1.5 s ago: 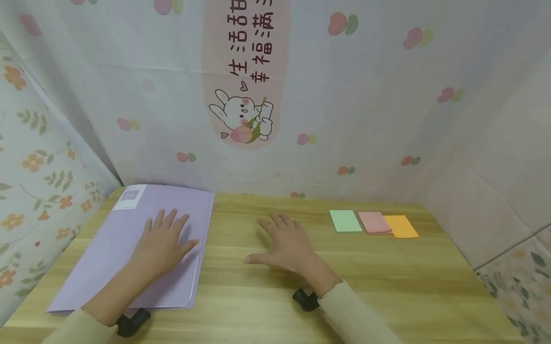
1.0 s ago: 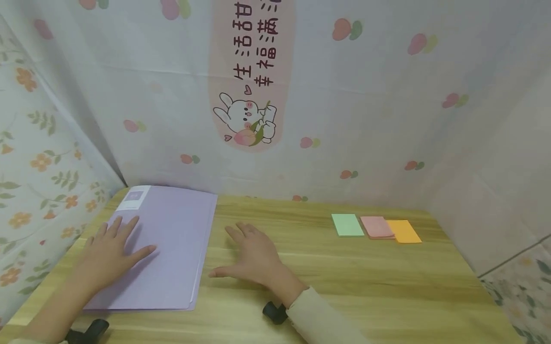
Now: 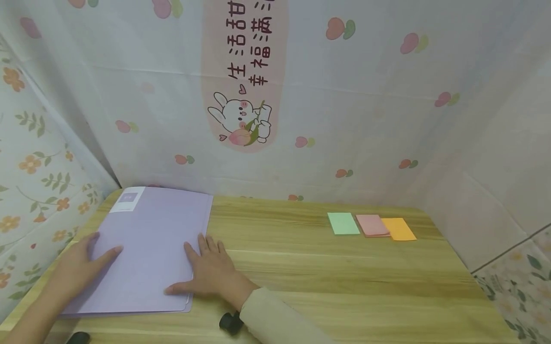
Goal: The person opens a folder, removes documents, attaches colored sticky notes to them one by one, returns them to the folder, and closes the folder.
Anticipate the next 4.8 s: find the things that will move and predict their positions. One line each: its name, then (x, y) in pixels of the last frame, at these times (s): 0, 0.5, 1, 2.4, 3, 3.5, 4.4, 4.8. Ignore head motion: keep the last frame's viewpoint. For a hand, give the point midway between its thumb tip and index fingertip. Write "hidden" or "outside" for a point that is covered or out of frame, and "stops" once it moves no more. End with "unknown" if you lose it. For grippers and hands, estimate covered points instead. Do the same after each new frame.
purple folder: (142, 247) (148, 249) (167, 254) (265, 262) (270, 263) (271, 260) stops
left hand: (104, 238) (111, 239) (134, 249) (238, 269) (262, 291) (272, 303) (259, 289) (266, 297)
right hand: (177, 266) (182, 266) (200, 275) (298, 287) (306, 277) (320, 258) (305, 276) (308, 275)

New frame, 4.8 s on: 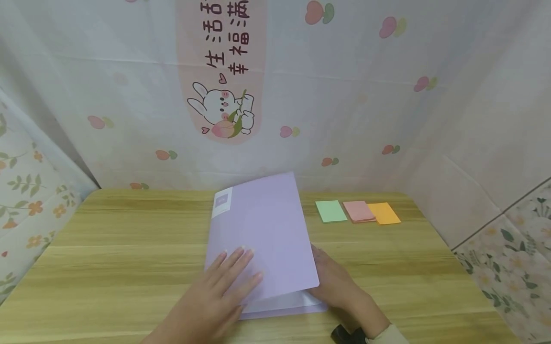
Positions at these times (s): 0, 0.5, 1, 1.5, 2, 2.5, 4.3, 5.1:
purple folder: (260, 248) (258, 245) (236, 235) (207, 245) (208, 245) (207, 246) hidden (209, 245)
left hand: (255, 289) (270, 329) (241, 306) (182, 267) (158, 269) (147, 273) unknown

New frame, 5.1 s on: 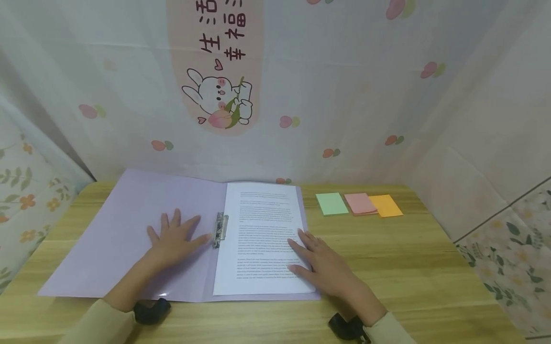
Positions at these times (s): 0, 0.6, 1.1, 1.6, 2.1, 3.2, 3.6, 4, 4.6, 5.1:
left hand: (206, 227) (219, 246) (217, 266) (216, 272) (219, 274) (215, 250) (219, 239) (209, 222) (211, 228) (210, 247)

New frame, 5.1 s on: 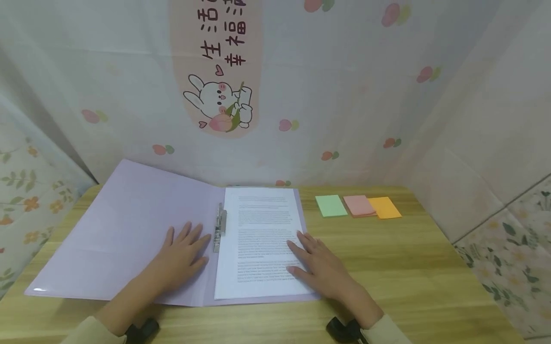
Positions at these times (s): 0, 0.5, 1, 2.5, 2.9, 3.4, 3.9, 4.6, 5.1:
purple folder: (205, 242) (204, 242) (201, 243) (154, 242) stops
white printed documents: (261, 241) (261, 241) (261, 243) hidden (284, 248) stops
left hand: (211, 248) (212, 256) (209, 257) (159, 257) (162, 254) (225, 263) (261, 273) (261, 273) unknown

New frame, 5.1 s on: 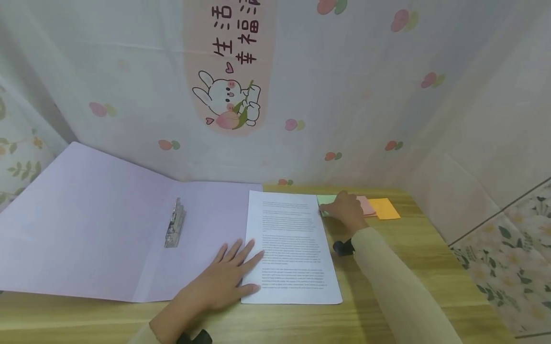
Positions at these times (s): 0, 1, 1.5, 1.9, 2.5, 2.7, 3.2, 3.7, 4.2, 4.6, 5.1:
green sticky note pad: (330, 203) (337, 201) (336, 205) (334, 205) (306, 210) (299, 214) (296, 218) (295, 221) (299, 220) (297, 222) (292, 219)
right hand: (332, 208) (343, 205) (342, 203) (338, 200) (312, 205) (305, 210) (306, 202) (305, 202) (309, 198) (303, 212) (296, 217)

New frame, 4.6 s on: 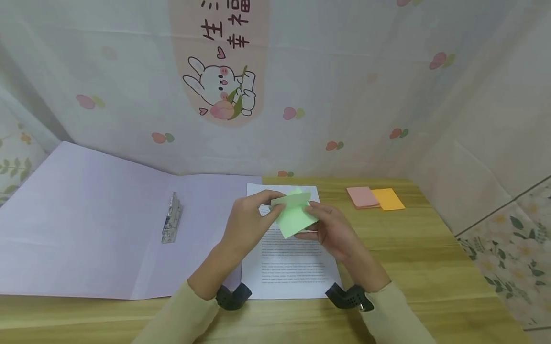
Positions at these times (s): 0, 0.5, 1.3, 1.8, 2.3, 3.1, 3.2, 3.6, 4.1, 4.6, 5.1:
green sticky note pad: (296, 217) (290, 214) (286, 215) (287, 214) (290, 212) (296, 206) (299, 205) (319, 201) (332, 201) stops
single green sticky note: (291, 201) (285, 205) (280, 202) (279, 200) (274, 193) (265, 183) (263, 182) (261, 182) (264, 184) (266, 185) (268, 188)
left hand: (287, 203) (293, 210) (278, 198) (272, 193) (265, 186) (254, 180) (254, 180) (255, 183) (259, 187) stops
right hand: (303, 206) (295, 211) (296, 211) (297, 210) (299, 209) (307, 204) (311, 202) (329, 199) (345, 199) (347, 201) (349, 203)

